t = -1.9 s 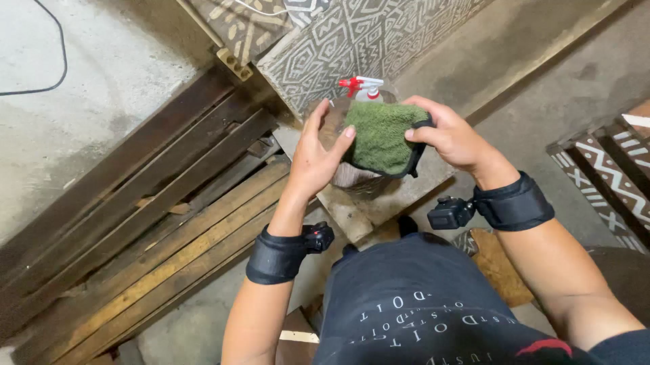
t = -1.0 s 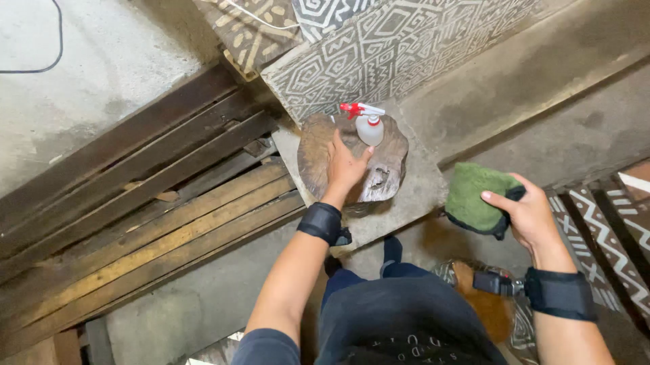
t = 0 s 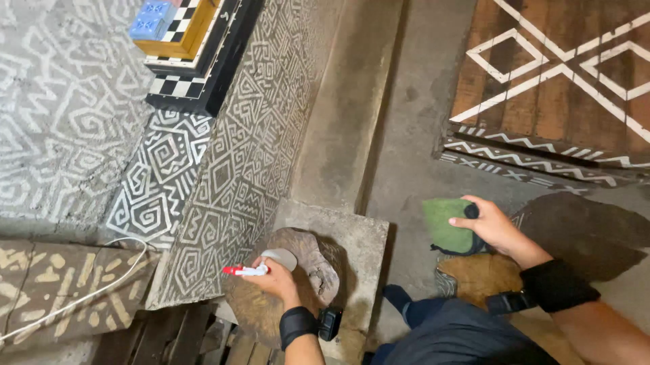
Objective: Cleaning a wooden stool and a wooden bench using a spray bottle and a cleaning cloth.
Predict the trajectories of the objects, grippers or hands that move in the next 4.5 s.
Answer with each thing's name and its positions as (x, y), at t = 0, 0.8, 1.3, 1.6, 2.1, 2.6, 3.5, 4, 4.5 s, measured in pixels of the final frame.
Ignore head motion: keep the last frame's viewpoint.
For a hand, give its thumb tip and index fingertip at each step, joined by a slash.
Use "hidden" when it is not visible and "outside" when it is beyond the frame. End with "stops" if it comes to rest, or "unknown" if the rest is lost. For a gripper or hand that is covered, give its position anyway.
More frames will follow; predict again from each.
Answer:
green cleaning cloth: (450, 224) (477, 168) (437, 165) (406, 167) (377, 110) (330, 55) (281, 55) (286, 59) (288, 59)
white spray bottle with red nozzle: (267, 265) (360, 335) outside outside (233, 357) (258, 233) (195, 151) (215, 158) (206, 158)
left hand: (265, 260)/(239, 265) (327, 330)/(302, 328) (338, 345)/(309, 334) (325, 322)/(306, 311) (314, 254)/(297, 248) (316, 214)/(309, 217) (290, 175)/(284, 182) (297, 180)/(295, 187) (293, 181)/(287, 187)
right hand: (451, 221)/(453, 207) (488, 165)/(466, 152) (452, 146)/(432, 150) (418, 147)/(399, 152) (384, 89)/(367, 96) (328, 30)/(317, 39) (275, 36)/(269, 46) (280, 41)/(275, 51) (281, 41)/(277, 51)

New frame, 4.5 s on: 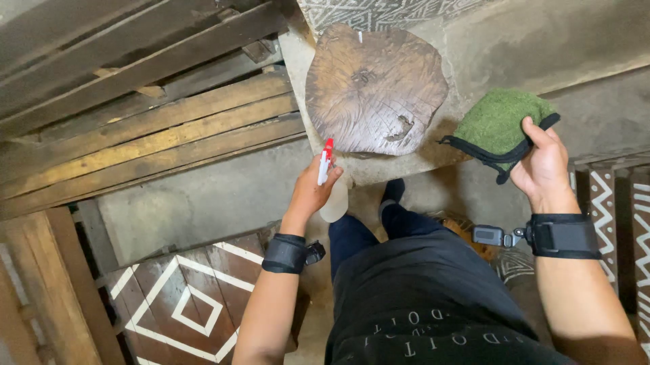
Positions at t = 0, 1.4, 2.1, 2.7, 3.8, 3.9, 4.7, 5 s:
green cleaning cloth: (502, 127) (539, 152) (528, 156) (508, 175) (379, 150) (401, 140) (476, 61) (430, 47)
white spray bottle with red nozzle: (329, 185) (360, 164) (297, 166) (288, 146) (283, 148) (290, 147) stops
left hand: (340, 169)/(331, 157) (381, 166)/(359, 153) (311, 176)/(321, 147) (293, 159)/(314, 136) (284, 166)/(309, 144) (293, 160)/(315, 141) stops
right hand: (530, 119)/(517, 106) (568, 150)/(559, 134) (558, 153)/(549, 138) (526, 175)/(526, 161) (367, 184)/(357, 144) (394, 169)/(385, 129) (434, 65)/(459, 32) (393, 61)/(411, 22)

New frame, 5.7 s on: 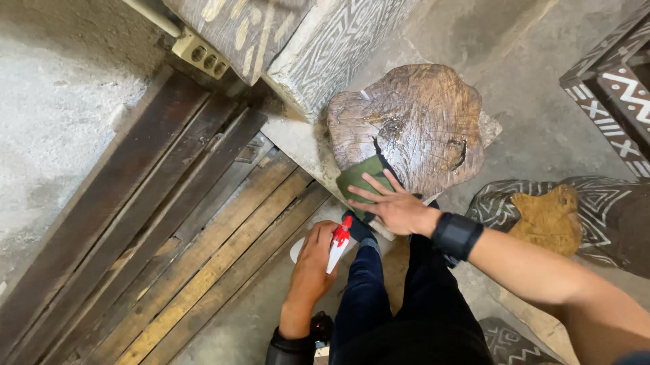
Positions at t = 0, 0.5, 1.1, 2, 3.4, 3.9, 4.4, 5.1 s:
green cleaning cloth: (367, 185) (365, 170) (411, 78) (369, 181) (442, 74) (462, 107) (473, 158) (463, 69)
white spray bottle with red nozzle: (323, 249) (312, 259) (305, 266) (325, 261) (425, 232) (423, 231) (430, 229) (436, 228)
left hand: (333, 261)/(337, 228) (329, 261)/(325, 237) (315, 268)/(318, 243) (334, 265)/(340, 241) (438, 239)/(434, 215) (435, 231)/(427, 204) (442, 227)/(431, 204) (444, 227)/(439, 203)
right hand: (381, 217)/(350, 203) (378, 198)/(350, 173) (388, 100)/(391, 66) (386, 216)/(352, 192) (461, 94)/(429, 79) (478, 132)/(445, 116) (497, 183)/(459, 172) (486, 88)/(453, 71)

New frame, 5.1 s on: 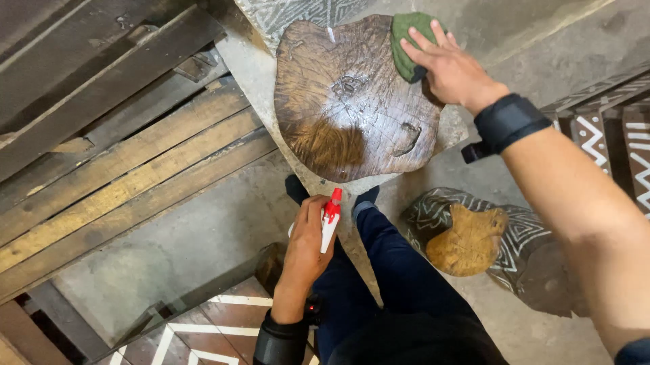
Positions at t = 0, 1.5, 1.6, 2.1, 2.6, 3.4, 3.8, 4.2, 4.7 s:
green cleaning cloth: (416, 43) (400, 168) (392, 157) (349, 85) (424, 52) (477, 138) (448, 187) (423, 206) (487, 149)
white spray bottle with red nozzle: (319, 226) (330, 234) (328, 240) (308, 247) (303, 247) (333, 236) (338, 246) stops
left hand: (330, 226)/(330, 200) (337, 240)/(345, 213) (334, 241)/(341, 213) (315, 251)/(318, 220) (309, 249)/(315, 219) (336, 241)/(345, 212) (343, 250)/(355, 225) (338, 254)/(349, 229) (342, 254)/(356, 227)
right hand: (436, 75)/(404, 42) (391, 208)/(373, 177) (384, 194)/(365, 163) (346, 127)/(321, 95) (425, 86)/(401, 47) (471, 176)/(458, 134) (431, 220)/(426, 181) (420, 238)/(405, 208) (481, 184)/(476, 142)

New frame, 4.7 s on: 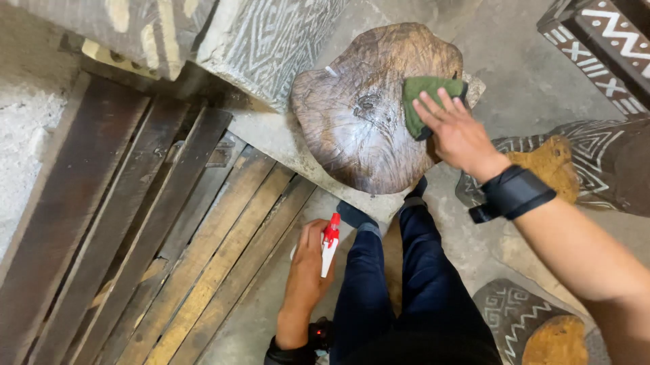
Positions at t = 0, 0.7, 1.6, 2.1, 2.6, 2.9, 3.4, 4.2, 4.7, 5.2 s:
green cleaning cloth: (432, 103) (345, 50) (335, 157) (369, 144) (388, 156) (403, 156) (364, 184) (224, 294) (166, 356) outside
white spray bottle with red nozzle: (321, 249) (319, 247) (289, 270) (240, 353) outside outside outside outside outside outside
left hand: (330, 253)/(330, 222) (329, 253)/(324, 220) (296, 268)/(284, 241) (252, 349)/(226, 331) outside outside outside outside outside outside
right hand: (444, 137)/(417, 101) (343, 89)/(322, 50) (360, 189)/(321, 174) (400, 162)/(365, 158) (409, 157)/(387, 157) (400, 151)/(386, 145) (355, 171)/(349, 167) (206, 286)/(202, 281) (148, 354)/(146, 349) outside

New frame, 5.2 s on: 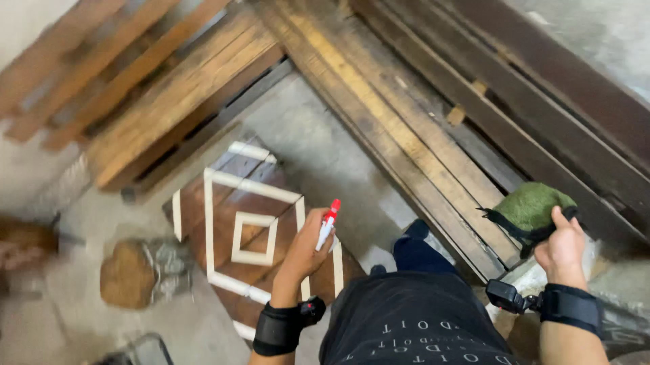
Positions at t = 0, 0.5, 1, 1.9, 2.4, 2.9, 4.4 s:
green cleaning cloth: (531, 213) (509, 217) (470, 247) (450, 245) (495, 245) (529, 247) outside
white spray bottle with red nozzle: (325, 230) (390, 135) (446, 155) (514, 203) (556, 207) (562, 202) (511, 158)
left hand: (333, 232)/(331, 214) (393, 142)/(406, 124) (446, 162)/(467, 156) (521, 216)/(537, 203) (558, 228)/(568, 202) (566, 221)/(573, 198) (509, 164)/(533, 155)
right hand: (557, 209)/(558, 200) (528, 227)/(532, 220) (487, 262)/(493, 258) (456, 263)/(459, 259) (504, 261)/(508, 255) (539, 263)/(543, 257) (592, 161)/outside

